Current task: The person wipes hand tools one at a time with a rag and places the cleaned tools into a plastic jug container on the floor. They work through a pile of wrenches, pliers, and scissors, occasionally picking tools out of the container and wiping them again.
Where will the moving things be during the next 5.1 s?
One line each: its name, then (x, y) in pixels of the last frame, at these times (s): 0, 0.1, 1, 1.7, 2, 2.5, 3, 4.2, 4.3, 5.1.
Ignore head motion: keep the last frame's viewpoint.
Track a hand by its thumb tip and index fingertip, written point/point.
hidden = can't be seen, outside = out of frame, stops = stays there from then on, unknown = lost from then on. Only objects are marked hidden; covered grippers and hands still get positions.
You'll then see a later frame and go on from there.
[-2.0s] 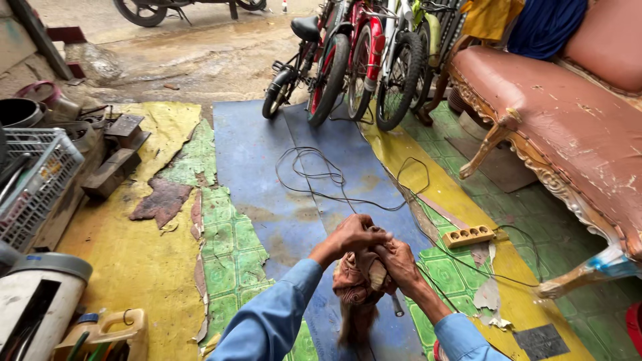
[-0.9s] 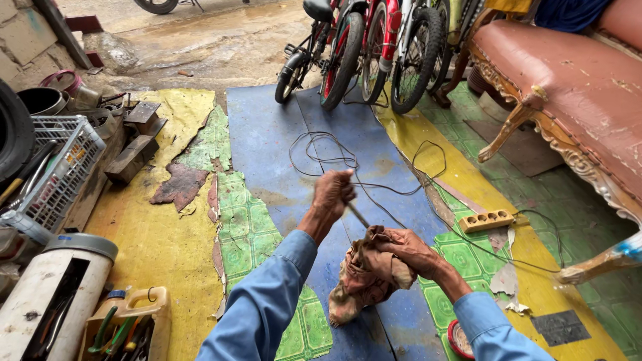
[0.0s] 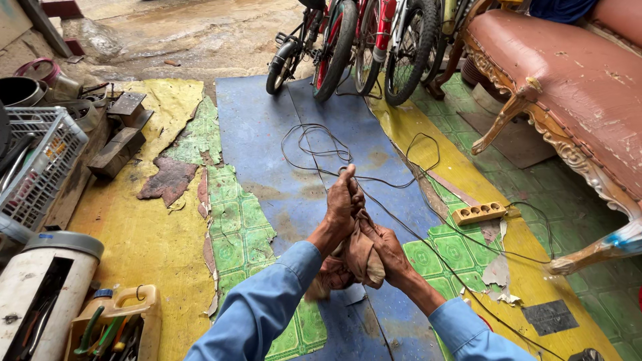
reddish-brown rag: (353, 259) (354, 257) (355, 278) (353, 278) (348, 278) (348, 279) (340, 286) (344, 295) (346, 293) (324, 268)
metal socket wrench: (354, 201) (355, 197) (361, 204) (353, 202) (329, 186) hidden hidden hidden hidden hidden
cut-open yellow plastic jug of tools: (115, 327) (115, 327) (115, 327) (115, 327) (115, 327) (115, 327) (85, 356) (206, 317) (209, 315) (233, 307)
green- and yellow-handled pliers: (100, 334) (100, 334) (100, 334) (100, 334) (100, 334) (100, 334) (100, 334) (100, 334) (100, 334) (281, 252)
left hand: (350, 166)/(347, 189) (348, 168)/(350, 192) (373, 203)/(375, 218) (360, 189)/(370, 210) (325, 176)/(343, 194) (197, 232)/(197, 243) (140, 329)/(119, 352) (217, 305)/(198, 294) (209, 300)/(190, 287) (276, 249)/(283, 255)
right hand: (364, 221)/(352, 229) (364, 221)/(353, 230) (367, 222)/(362, 231) (363, 222)/(359, 236) (353, 235)/(348, 235) (354, 248)/(351, 248) (344, 257)/(347, 264) (352, 272)/(354, 275) (355, 269)/(357, 272) (335, 233)/(329, 244)

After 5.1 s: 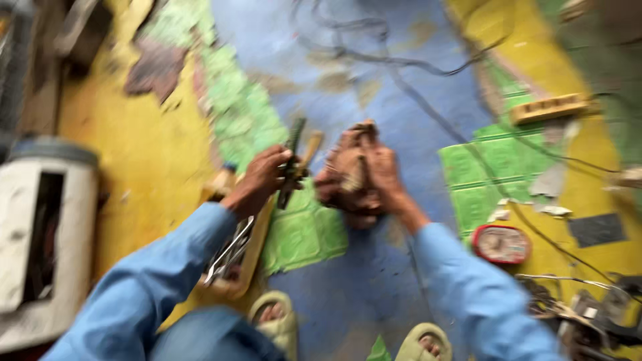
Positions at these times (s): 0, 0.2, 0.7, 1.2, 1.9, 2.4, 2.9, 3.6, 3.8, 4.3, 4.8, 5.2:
reddish-brown rag: (348, 178) (368, 170) (362, 186) (374, 180) (351, 186) (347, 198) (343, 190) (346, 204) (341, 215) stops
green- and yellow-handled pliers: (296, 160) (381, 132) (375, 180) (378, 174) (338, 163) (311, 163) (255, 163) hidden hidden hidden hidden hidden
left hand: (289, 158)/(298, 164) (368, 152)/(367, 149) (378, 176)/(384, 164) (369, 186)/(370, 186) (341, 168)/(349, 170) (331, 156)/(325, 156) (279, 170)/(261, 162) (264, 178)/(241, 163) (326, 168)/(310, 150) (439, 212)/(434, 192) (514, 301)/(507, 283) (556, 315)/(565, 301)
right hand: (362, 137)/(354, 150) (392, 140)/(385, 142) (399, 173)/(398, 177) (418, 162)/(412, 169) (364, 177)/(366, 153) (348, 207)/(358, 203) (354, 174)/(360, 145) (327, 218)/(328, 195) (345, 235)/(360, 208) outside outside outside

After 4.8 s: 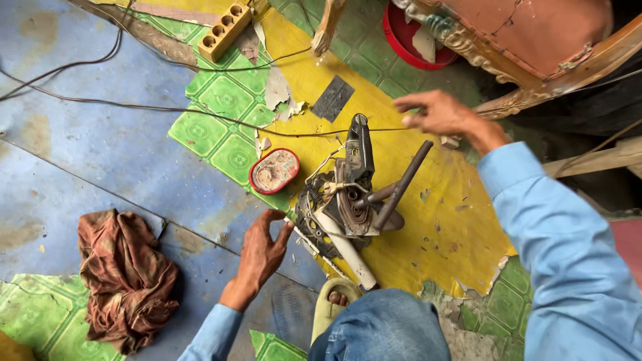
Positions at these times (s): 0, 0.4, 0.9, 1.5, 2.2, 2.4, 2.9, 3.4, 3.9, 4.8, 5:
old black clothes iron: (356, 170) (356, 170) (357, 163) (353, 155) (359, 177) (349, 175) (339, 173) (359, 182) (366, 185) (339, 121) (306, 156)
pale power cord with plug: (336, 188) (336, 187) (336, 180) (361, 165) (409, 224) (412, 255) (366, 214) (320, 174) (291, 223) (287, 197) (277, 205)
left hand: (285, 218)/(276, 207) (322, 197)/(322, 180) (342, 189)/(336, 180) (362, 165)/(355, 161) (362, 164)/(360, 163) (353, 162)/(346, 160) (345, 160)/(340, 155) (346, 171)/(340, 163) (306, 217)/(291, 209) (270, 223)/(269, 224) (264, 219)/(264, 223)
right hand: (407, 123)/(395, 104) (366, 148)/(358, 127) (354, 163)/(348, 143) (374, 174)/(379, 187) (426, 208)/(414, 208) (417, 261)/(410, 274) (365, 282)/(358, 281) (381, 183)/(359, 150) (397, 180)/(387, 169) (362, 130)/(364, 118) (335, 162)/(332, 144)

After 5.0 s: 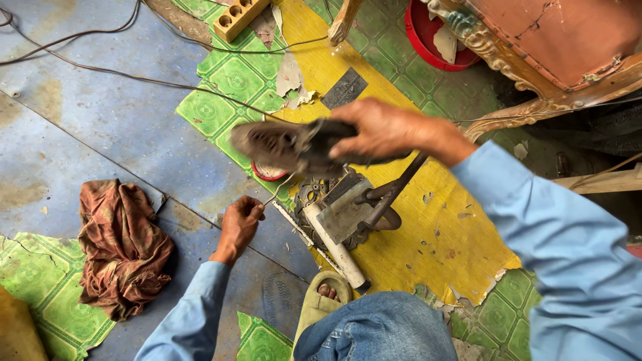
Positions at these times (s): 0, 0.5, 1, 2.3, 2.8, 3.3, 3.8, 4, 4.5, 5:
old black clothes iron: (306, 145) (212, 295) (381, 288) (467, 189) (467, 189) (467, 189) (467, 189) (466, 190) (461, 191) (461, 192)
pale power cord with plug: (276, 193) (261, 193) (261, 182) (372, 117) (391, 114) (433, 114) (423, 119) (432, 116) (413, 116) (400, 118)
left hand: (261, 205)/(261, 209) (243, 206)/(244, 207) (247, 199)/(243, 199) (342, 98)/(339, 98) (362, 104)/(359, 102) (390, 91)/(386, 89) (381, 97)/(378, 96) (384, 102)/(382, 101) (382, 113)/(379, 113) (372, 119)/(370, 118)
right hand: (335, 155)/(335, 136) (270, 313)/(278, 291) (423, 308)/(420, 285) (436, 183)/(433, 170) (385, 221)/(387, 218) (388, 237)/(394, 222) (468, 228)/(472, 221) (464, 213)/(463, 199) (447, 225)/(468, 209) (448, 211)/(454, 215)

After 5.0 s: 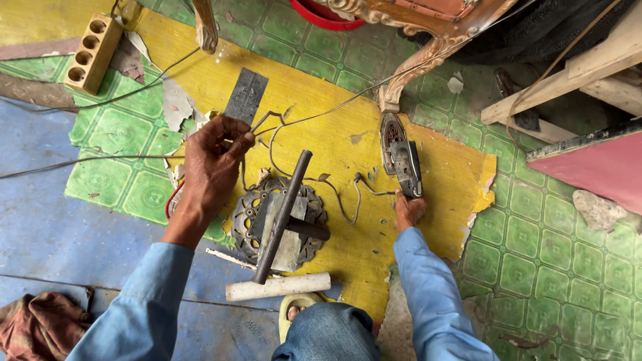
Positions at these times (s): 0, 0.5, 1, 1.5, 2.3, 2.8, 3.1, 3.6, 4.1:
pale power cord with plug: (276, 125) (281, 127) (330, 127) (345, 144) stops
metal T-handle press with disc base: (280, 226) (280, 226) (280, 226) (280, 226) (284, 235) (300, 231) (328, 214) (332, 208) (332, 208)
left hand: (250, 136)/(248, 136) (272, 139)/(271, 135) (299, 142)/(303, 140) (239, 184)/(241, 182) (292, 205)/(274, 194) (330, 193)/(322, 182) (365, 193)/(357, 174) (263, 255)/(257, 241) (252, 303)/(255, 286)
right hand: (396, 180)/(404, 182) (383, 191)/(393, 180) (318, 153)/(317, 111) (410, 159)/(400, 162) (311, 232)/(317, 223) (328, 215)/(330, 212) (370, 194)/(368, 188) (355, 266)/(356, 263) (291, 251)/(287, 245)

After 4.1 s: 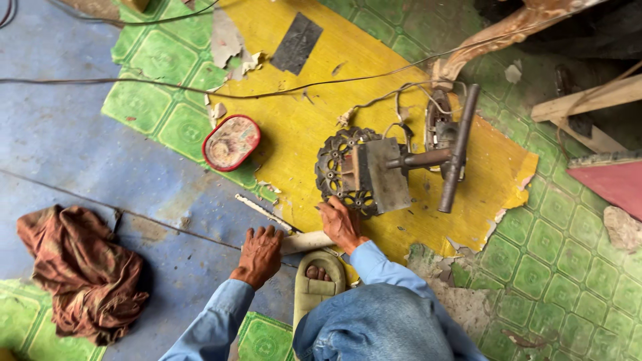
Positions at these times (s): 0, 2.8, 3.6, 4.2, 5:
short white pipe: (306, 242) hidden (287, 180) stops
left hand: (273, 253)/(278, 237) (233, 221)/(231, 215) (259, 219)/(256, 193) (44, 211)/(28, 187) (30, 110)/(37, 96)
right hand: (320, 209)/(317, 203) (27, 253)/(3, 237) (356, 213)/(356, 193) (212, 177)/(208, 158) outside

